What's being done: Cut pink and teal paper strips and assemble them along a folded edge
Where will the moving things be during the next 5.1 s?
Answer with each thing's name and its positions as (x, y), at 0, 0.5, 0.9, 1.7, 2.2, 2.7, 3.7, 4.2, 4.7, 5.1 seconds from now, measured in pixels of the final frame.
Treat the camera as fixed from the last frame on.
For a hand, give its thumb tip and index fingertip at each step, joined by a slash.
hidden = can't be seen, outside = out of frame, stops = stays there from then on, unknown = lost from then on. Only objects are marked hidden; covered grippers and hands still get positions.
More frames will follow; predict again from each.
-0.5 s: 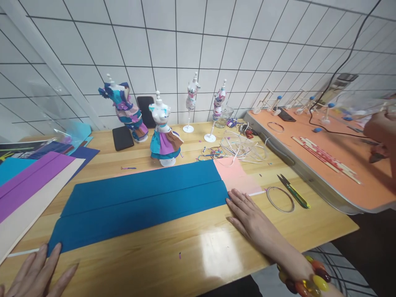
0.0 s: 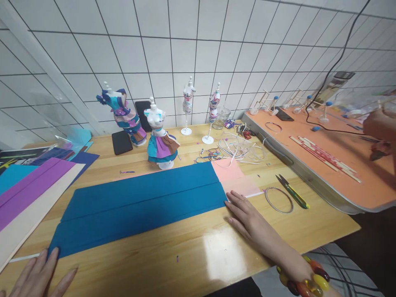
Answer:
right hand: (229, 219)/(224, 202) (222, 221)/(215, 216) (201, 234)/(195, 222) (217, 229)/(207, 220) (211, 227)/(201, 218) (224, 222)/(214, 212) (223, 224)/(214, 214) stops

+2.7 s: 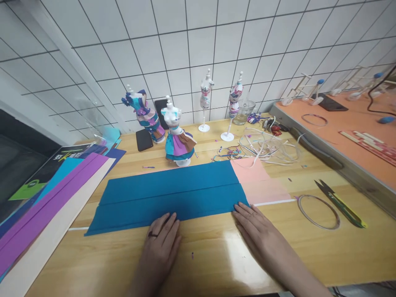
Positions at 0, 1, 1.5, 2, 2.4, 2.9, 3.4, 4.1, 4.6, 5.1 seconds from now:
teal paper sheet: (171, 195) (171, 195) (171, 195) (171, 195) (171, 195) (171, 195) (171, 195) (182, 233) hidden (94, 183)
left hand: (176, 236)/(180, 221) (161, 237)/(163, 221) (134, 239)/(132, 217) (107, 242)/(98, 225) (121, 207)/(111, 195) (152, 179)/(150, 174) (153, 178)/(149, 175) unknown
right hand: (242, 227)/(231, 214) (241, 229)/(231, 216) (240, 229)/(232, 216) (240, 230)/(231, 216) (241, 230)/(232, 217) (241, 227)/(231, 215) (242, 227)/(232, 216) (272, 211)/(262, 194) unknown

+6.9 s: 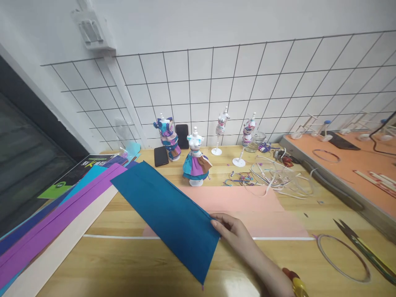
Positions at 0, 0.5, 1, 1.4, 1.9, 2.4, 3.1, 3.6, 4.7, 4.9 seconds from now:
teal paper sheet: (170, 214) (170, 214) (169, 214) (173, 218) (174, 216) (175, 217) (174, 236) (164, 233) (162, 209) (159, 214)
yellow and black thread snips: (366, 252) (366, 252) (366, 252) (366, 252) (366, 252) (366, 252) (366, 252) (366, 252) (361, 233) (360, 230)
right hand: (212, 221)/(205, 218) (213, 217)/(210, 231) (215, 223)/(207, 223) (215, 224)/(208, 225) (218, 224)/(210, 223) (222, 223)/(212, 223) (232, 228)/(223, 218) (232, 225)/(223, 213) unknown

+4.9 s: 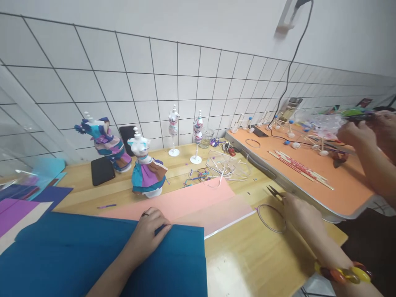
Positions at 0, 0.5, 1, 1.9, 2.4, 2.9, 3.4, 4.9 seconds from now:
teal paper sheet: (102, 256) (100, 269) (104, 268) (112, 269) (114, 267) (117, 270) (114, 267) (110, 263)
yellow and black thread snips: (278, 196) (217, 222) (201, 225) (204, 219) (207, 232) (203, 236) (202, 233) (192, 227)
left hand: (170, 224)/(171, 230) (170, 226)/(171, 230) (170, 225)/(170, 230) (181, 226)/(181, 231) stops
right hand: (284, 202)/(281, 203) (209, 228)/(206, 222) (198, 229)/(197, 237) (207, 223)/(202, 219) (214, 232)/(214, 241) (213, 236)/(214, 244) (214, 233)/(208, 237) (203, 229)/(196, 236)

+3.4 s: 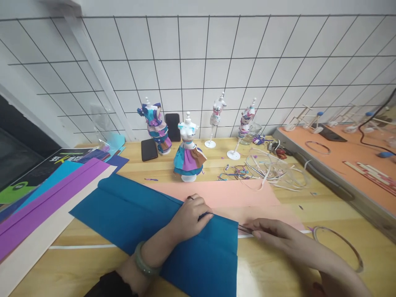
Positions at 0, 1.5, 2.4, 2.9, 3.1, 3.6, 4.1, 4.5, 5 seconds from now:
teal paper sheet: (156, 227) (154, 223) (153, 220) stops
yellow and black thread snips: (247, 229) (240, 223) (239, 222) (238, 223) (237, 224) (232, 224) stops
left hand: (212, 215)/(213, 217) (212, 214)/(213, 217) (212, 213)/(213, 216) (212, 214)/(213, 217) (212, 213)/(213, 218) (212, 213)/(213, 217) (211, 214)/(213, 218) (206, 210)/(215, 208) (207, 210)/(215, 207)
right hand: (253, 234)/(243, 236) (242, 226)/(231, 230) (242, 224)/(231, 230) (241, 224)/(235, 231) (239, 225)/(233, 228) (233, 223)/(229, 228) (234, 222)/(230, 229) (234, 224)/(226, 219) (233, 224)/(224, 215)

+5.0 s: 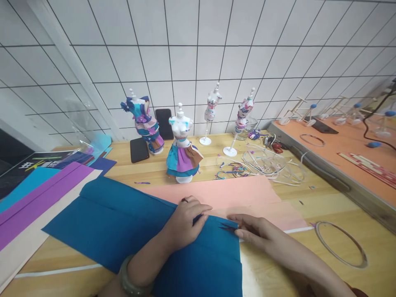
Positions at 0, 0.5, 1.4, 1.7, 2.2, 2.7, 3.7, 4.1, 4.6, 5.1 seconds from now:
yellow and black thread snips: (232, 229) (239, 231) (225, 231) (226, 229) (224, 227) (223, 227) (223, 226) (223, 226) (213, 223) (209, 223)
left hand: (206, 215)/(214, 211) (209, 217)/(214, 216) (208, 217)/(211, 224) (208, 216)/(210, 223) (209, 217)/(211, 223) (208, 217)/(211, 224) (201, 212)/(210, 211) (201, 211)/(210, 206) stops
right hand: (236, 230)/(225, 218) (241, 232)/(232, 215) (227, 233)/(219, 209) (231, 232)/(220, 209) (227, 229)/(217, 207) (225, 230)/(215, 206) (227, 228)/(217, 208) (227, 229)/(217, 207) (216, 224)/(209, 202) (212, 225)/(203, 204)

